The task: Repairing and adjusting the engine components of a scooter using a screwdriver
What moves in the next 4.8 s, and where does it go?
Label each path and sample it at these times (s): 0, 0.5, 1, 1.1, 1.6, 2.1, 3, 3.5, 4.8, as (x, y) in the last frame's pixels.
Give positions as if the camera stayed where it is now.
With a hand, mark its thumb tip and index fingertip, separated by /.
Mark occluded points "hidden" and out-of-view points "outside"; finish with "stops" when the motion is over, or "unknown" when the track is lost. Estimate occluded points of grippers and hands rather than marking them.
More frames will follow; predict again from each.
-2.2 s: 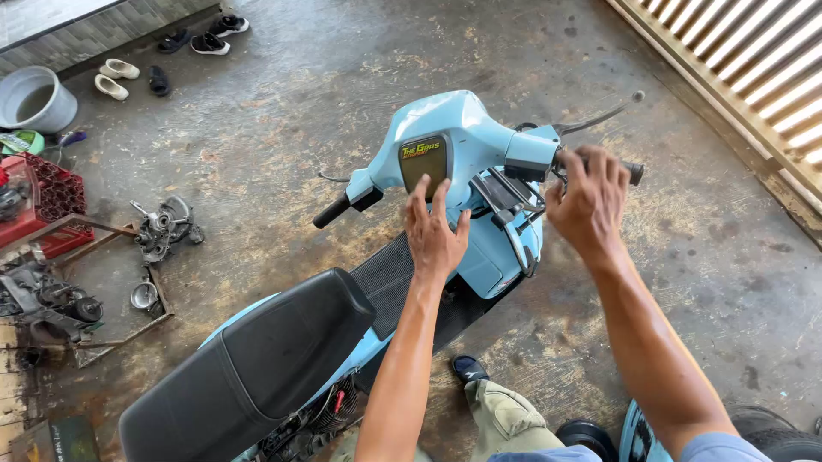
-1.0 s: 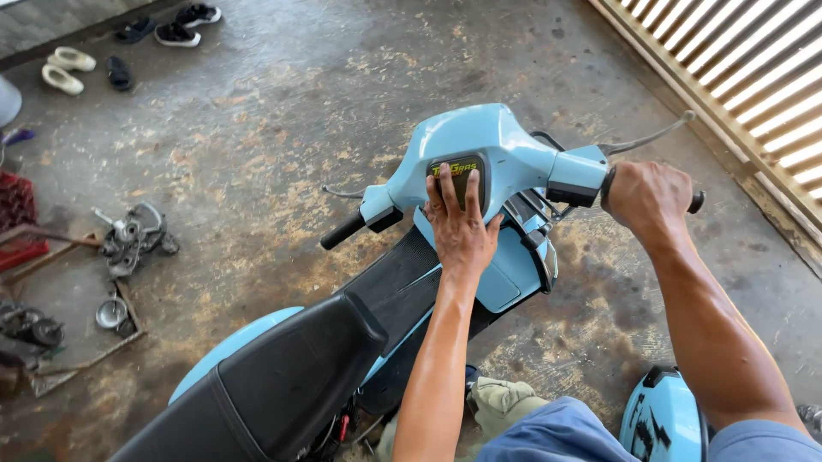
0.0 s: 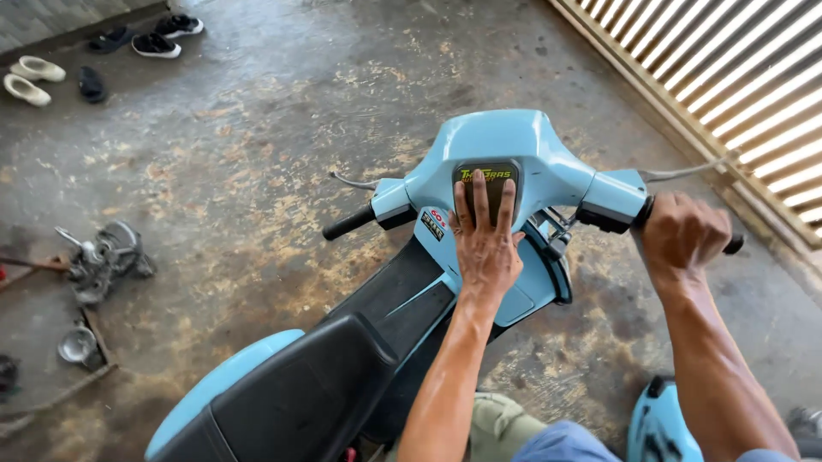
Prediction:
light blue scooter handlebar: (491, 154) (495, 157) (502, 164) (504, 161) (524, 167) (508, 161) (523, 164) (529, 166) (547, 185)
left hand: (520, 234)/(511, 183) (513, 231)/(496, 183) (519, 233)/(501, 190) (521, 236)/(504, 189) (523, 235)/(516, 189) (524, 233)/(516, 187) (530, 231)/(519, 187) (453, 171)/(447, 187) (477, 174)/(471, 170)
right hand: (645, 174)/(660, 218) (652, 198)/(649, 207) (647, 202)/(646, 213) (649, 210)/(646, 220) (639, 268)/(658, 262) (635, 258)/(648, 259) (643, 259)/(651, 256) (654, 255)/(663, 250) (658, 285)/(670, 279)

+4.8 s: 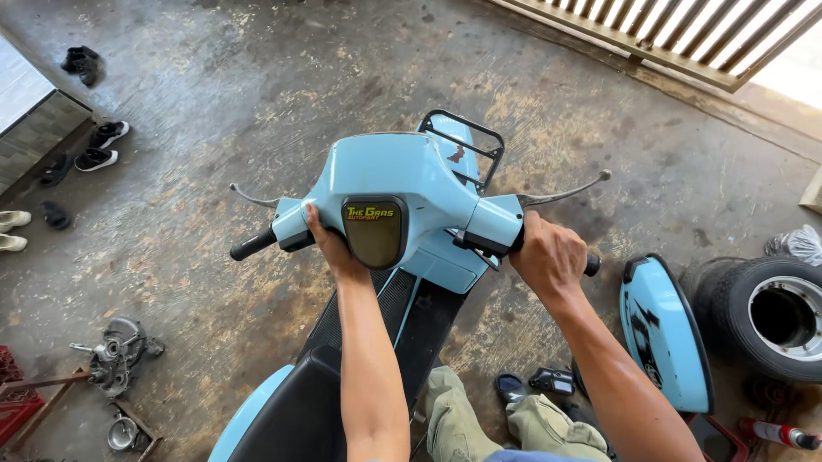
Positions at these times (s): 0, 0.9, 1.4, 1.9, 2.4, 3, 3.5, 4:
light blue scooter handlebar: (383, 186) (417, 217) (420, 227) stops
left hand: (310, 202)/(320, 195) (334, 228)/(348, 219) (338, 237)/(359, 229) (338, 236)/(356, 235) (336, 237)/(357, 232) (338, 242)/(362, 236) (341, 244)/(359, 228) (356, 255)/(356, 272)
right hand: (525, 238)/(532, 229) (553, 270)/(564, 259) (557, 278)/(566, 269) (557, 278)/(567, 268) (559, 276)/(569, 266) (561, 283)/(571, 271) (562, 281)/(570, 266) (562, 278)/(568, 264)

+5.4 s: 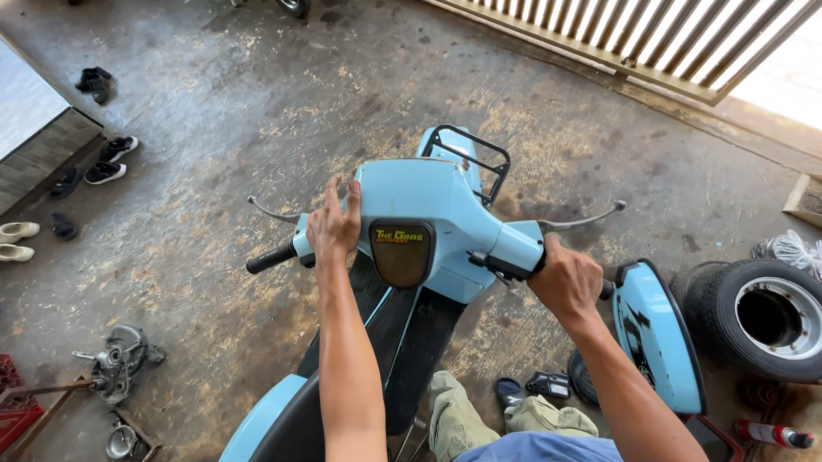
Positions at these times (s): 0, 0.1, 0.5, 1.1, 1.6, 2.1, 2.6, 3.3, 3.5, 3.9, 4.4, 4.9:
light blue scooter handlebar: (408, 209) (404, 204) (395, 198) (369, 207) (339, 210) (343, 206) (339, 206) (342, 209) (342, 217) (333, 211) stops
left hand: (355, 182)/(340, 177) (352, 179)/(339, 177) (342, 177)/(334, 186) (314, 217)/(299, 209) (355, 248)/(304, 231) (351, 247)/(303, 225) (354, 253)/(301, 231) (360, 255)/(306, 234) (362, 263)/(307, 241) (343, 256)/(295, 241) stops
right hand: (538, 263)/(552, 257) (535, 258)/(548, 255) (513, 249)/(525, 246) (500, 241)/(510, 230) (463, 284)/(475, 283) (441, 298)/(451, 308) (441, 305)/(449, 315) (449, 303)/(461, 313) (460, 310)/(480, 302) (450, 292)/(474, 286) (446, 292)/(454, 302) (441, 296)/(453, 311)

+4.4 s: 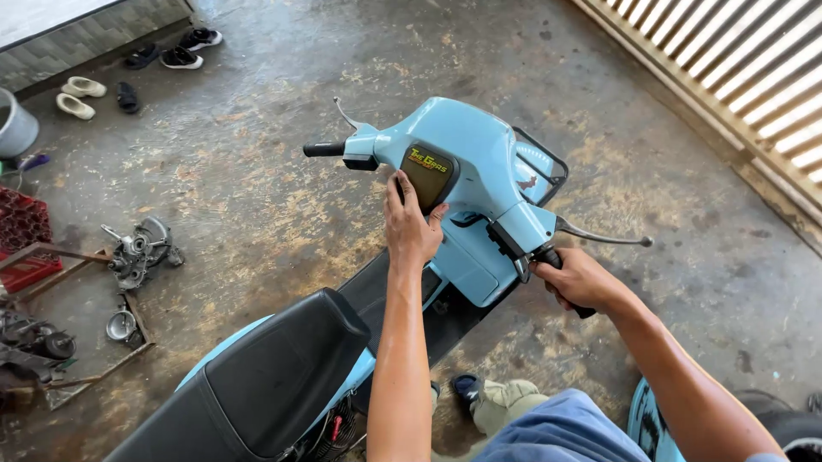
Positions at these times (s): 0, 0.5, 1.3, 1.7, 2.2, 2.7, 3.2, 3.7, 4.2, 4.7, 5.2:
light blue scooter handlebar: (450, 151) (452, 150) (448, 150) (446, 148) (444, 146) (447, 154) (466, 150) (442, 149) (436, 146) (440, 152) (458, 156)
left hand: (446, 202)/(399, 170) (448, 201)/(402, 168) (445, 207)/(403, 173) (445, 198)/(401, 170) (442, 201)/(398, 171) (446, 209)/(401, 177) (454, 206)/(416, 174) (442, 204)/(398, 176) (442, 201)/(395, 176) (438, 205)/(395, 179) (451, 213)/(408, 183)
right hand: (541, 270)/(547, 282) (533, 273)/(543, 290) (540, 274)/(560, 271) (538, 272)/(558, 268) (539, 263)/(548, 273) (535, 270)/(549, 287) (557, 270)/(574, 271) (547, 265)/(568, 263) (550, 249)/(562, 255) (545, 259)/(557, 267) (545, 269)/(560, 284)

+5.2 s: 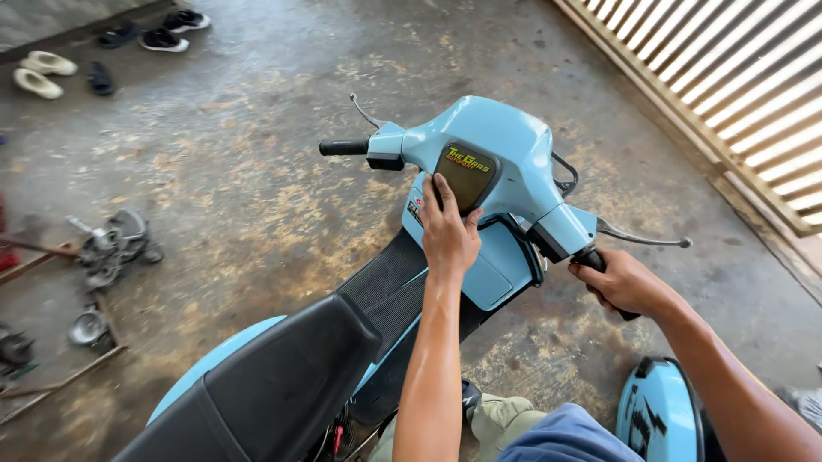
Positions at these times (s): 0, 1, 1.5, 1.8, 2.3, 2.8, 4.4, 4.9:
light blue scooter handlebar: (484, 151) (470, 141) (496, 125) (491, 128) (491, 128) hidden hidden hidden
left hand: (481, 208)/(438, 175) (487, 196)/(439, 171) (512, 237)/(471, 204) (512, 321)/(474, 298) (444, 457)/(423, 424) outside unknown
right hand: (576, 271)/(591, 286) (605, 226)/(635, 219) (650, 170)/(687, 143) (603, 261)/(612, 226) outside/(416, 447) outside outside outside

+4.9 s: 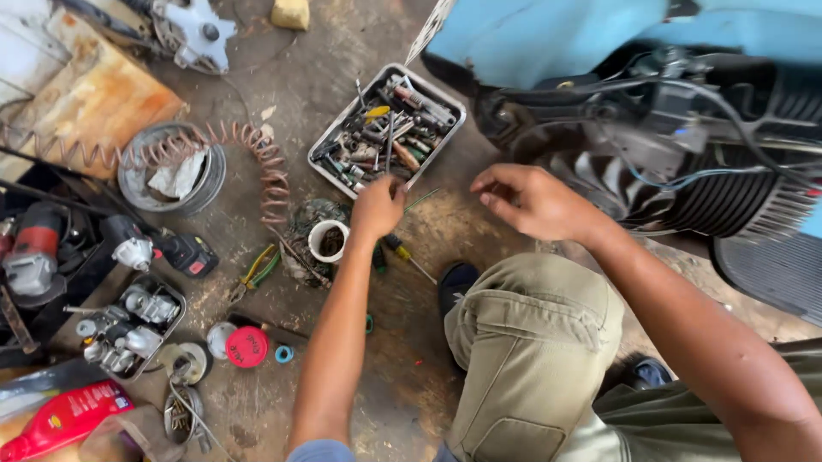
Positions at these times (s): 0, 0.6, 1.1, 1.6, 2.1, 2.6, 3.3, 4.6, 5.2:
black and yellow screwdriver: (402, 252) (405, 230) (442, 159) (652, 88) (811, 50) (784, 55) outside outside outside
left hand: (408, 191)/(406, 187) (418, 240)/(413, 232) (437, 191)/(422, 167) (609, 137)/(601, 91) (810, 62)/outside outside/(804, 33) outside outside outside
right hand: (489, 205)/(480, 194) (471, 214)/(468, 211) (437, 186)/(450, 170) (624, 112)/(637, 87) (763, 73)/(777, 29) (741, 103)/(761, 71) (732, 81)/(769, 26) (669, 146)/(676, 114) (712, 86)/(715, 62)

